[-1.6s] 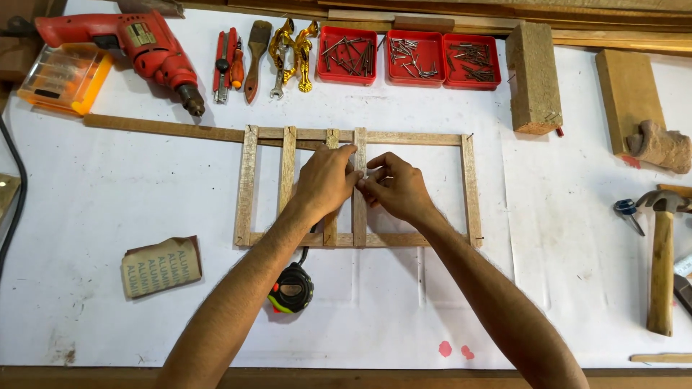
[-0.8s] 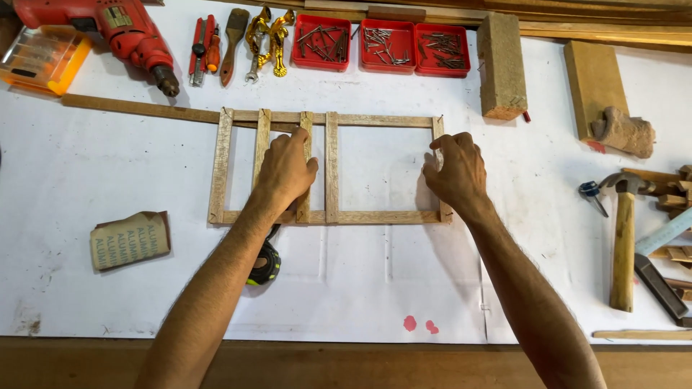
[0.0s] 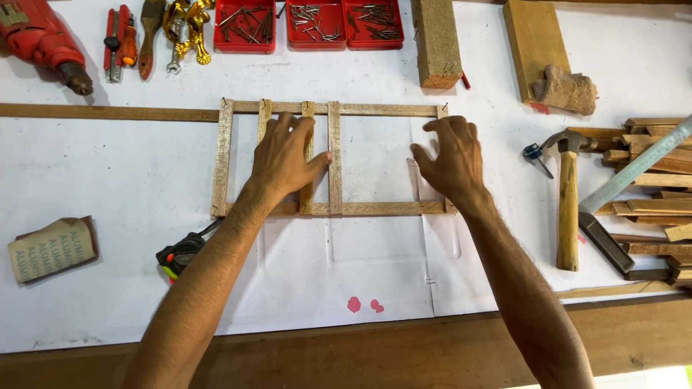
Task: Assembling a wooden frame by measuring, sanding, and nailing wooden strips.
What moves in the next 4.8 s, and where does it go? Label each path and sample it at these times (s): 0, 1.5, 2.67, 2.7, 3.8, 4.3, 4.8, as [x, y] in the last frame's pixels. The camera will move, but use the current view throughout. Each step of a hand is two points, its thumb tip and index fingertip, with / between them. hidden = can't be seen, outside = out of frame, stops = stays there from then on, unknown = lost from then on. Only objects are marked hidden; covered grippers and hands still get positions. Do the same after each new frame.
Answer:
short pale wooden strip: [335, 158] [352, 162] [352, 161] [352, 162] [353, 169] stops
black and green tape measure: [182, 257] [182, 257] [182, 257] [182, 257] [182, 257] [182, 257] [192, 281]
left hand: [330, 160]/[309, 126] [349, 188]/[342, 141] [346, 187]/[332, 143] [346, 187]/[332, 143] [337, 184]/[326, 136] [233, 245]/[206, 198] [202, 315]/[175, 273]
right hand: [416, 150]/[427, 129] [348, 157]/[359, 139] [348, 154]/[358, 139] [349, 154]/[358, 139] [344, 164]/[352, 142] [247, 246]/[230, 204] [213, 310]/[188, 266]

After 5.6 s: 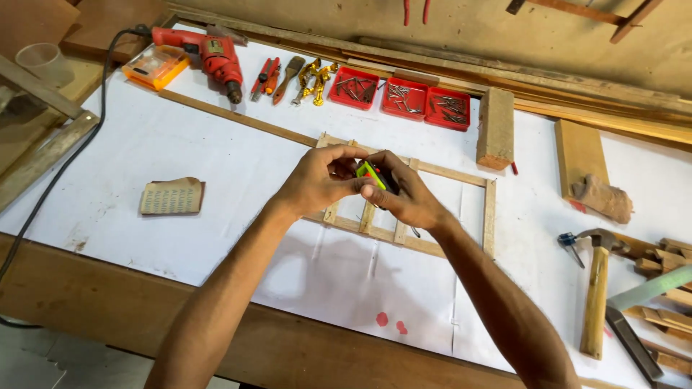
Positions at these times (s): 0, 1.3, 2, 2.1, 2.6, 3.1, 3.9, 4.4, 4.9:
short pale wooden strip: [405, 205] [405, 205] [403, 188] [403, 188] [403, 185] [406, 186] [407, 186] [407, 186] [412, 190]
black and green tape measure: [373, 177] [446, 166] [439, 167] [439, 167] [438, 166] [438, 167] [438, 168] [437, 168] [511, 190]
left hand: [370, 186]/[372, 160] [388, 160]/[388, 142] [411, 188]/[400, 165] [412, 190]/[400, 165] [412, 188]/[404, 165] [414, 189]/[405, 168] [414, 195]/[404, 169] [415, 193]/[405, 169] [458, 165]/[452, 146]
right hand: [363, 189]/[363, 168] [435, 168]/[433, 167] [429, 169]/[430, 169] [428, 169]/[429, 169] [427, 166]/[429, 168] [427, 166]/[428, 168] [427, 168]/[429, 170] [426, 170]/[429, 169] [499, 190]/[501, 182]

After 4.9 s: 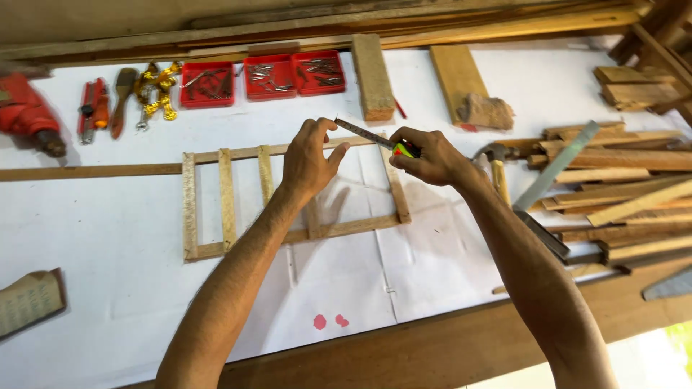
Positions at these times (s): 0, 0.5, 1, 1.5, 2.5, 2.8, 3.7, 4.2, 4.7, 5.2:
short pale wooden strip: [310, 198] [310, 198] [310, 198] [305, 185] [312, 183] stops
black and green tape measure: [407, 151] [456, 172] [455, 176] [455, 176] [455, 176] [455, 176] [455, 176] [455, 176] [453, 176] [398, 180]
left hand: [347, 147]/[334, 129] [424, 165]/[420, 151] [304, 151]/[295, 137] [210, 197]/[190, 180] [211, 195]/[195, 177] [212, 196]/[194, 177] [213, 186]/[187, 170] [349, 164]/[337, 137] [437, 173]/[441, 151] [324, 181]/[315, 181]
right hand: [393, 159]/[394, 149] [444, 177]/[467, 163] [358, 168]/[363, 146] [300, 187]/[314, 156] [305, 183]/[318, 159] [306, 184]/[319, 159] [382, 165]/[394, 149] [435, 171]/[450, 150] [440, 195]/[453, 160] [383, 187]/[374, 168]

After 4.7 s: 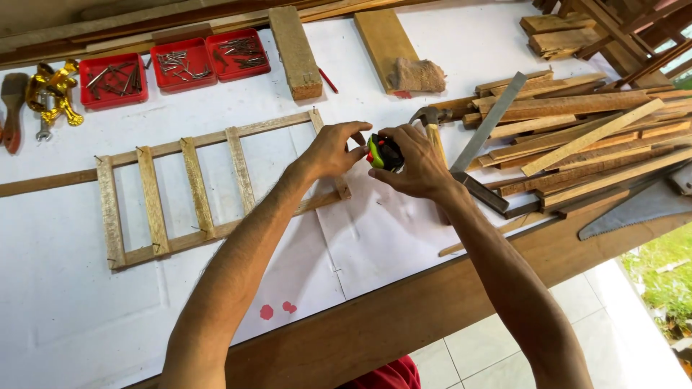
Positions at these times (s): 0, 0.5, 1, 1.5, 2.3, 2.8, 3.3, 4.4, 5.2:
black and green tape measure: [385, 152] [325, 163] [301, 188] [296, 182] [396, 168] [393, 184] stops
left hand: [369, 151]/[371, 127] [243, 176]/[236, 178] [217, 218]/[208, 215] [219, 199]/[212, 194] [385, 177]/[387, 164] [366, 176]/[364, 165] [239, 167]/[233, 165] [219, 118]/[209, 118] [233, 72]/[231, 64]
right hand: [373, 175]/[382, 135] [307, 174]/[298, 155] [291, 200]/[293, 191] [277, 198]/[281, 182] [384, 183]/[397, 155] [370, 178]/[383, 150] [293, 186]/[307, 170] [267, 138]/[276, 126] [255, 70]/[263, 66]

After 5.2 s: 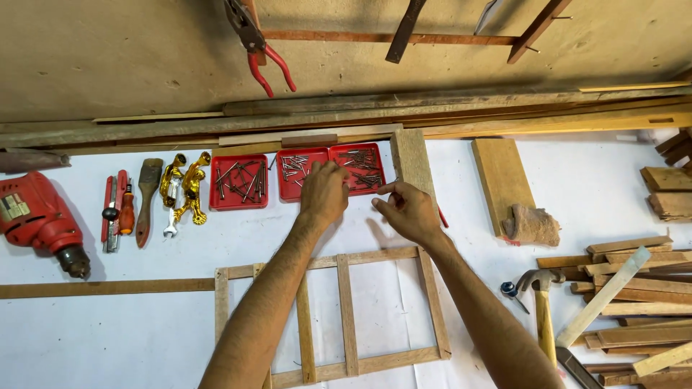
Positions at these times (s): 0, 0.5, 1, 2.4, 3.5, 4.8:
claw hammer with wooden handle: [545, 330] [545, 330] [545, 330] [545, 330] [545, 330] [555, 341]
small metal nail: hidden hidden hidden [331, 359] [470, 364] [518, 315]
left hand: [346, 189]/[345, 179] [339, 181]/[344, 172] [337, 173]/[345, 163] [320, 382]/[336, 356] [477, 381]/[470, 354] [519, 320]/[515, 310]
right hand: [377, 202]/[382, 194] [369, 183]/[369, 175] [379, 178]/[379, 173] [362, 356]/[345, 348] [544, 385]/[517, 358] [550, 355]/[586, 330]

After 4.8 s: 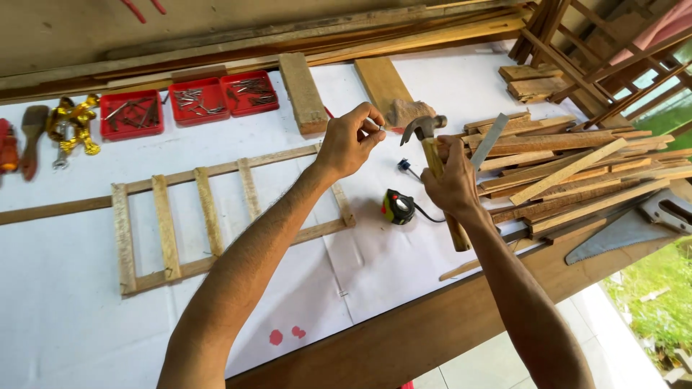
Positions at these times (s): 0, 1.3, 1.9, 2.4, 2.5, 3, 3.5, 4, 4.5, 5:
claw hammer with wooden handle: [443, 182] [329, 178] [323, 177] [303, 175] [309, 185] [304, 166] [303, 164] [309, 180] [309, 186] [301, 172]
small metal nail: [383, 129] [239, 155] [239, 156] [238, 158] stops
left hand: [385, 133]/[379, 125] [240, 157]/[239, 153] [242, 159]/[239, 152] [242, 159]/[228, 148] [240, 161]/[230, 150] stops
right hand: [425, 170]/[442, 140] [281, 149]/[277, 147] [276, 151]/[273, 148] [250, 152]/[250, 140] [258, 162]/[261, 158] [253, 142]/[254, 132] [248, 140]/[247, 127] [255, 156]/[259, 148] [257, 161]/[263, 163] [250, 145]/[251, 136]

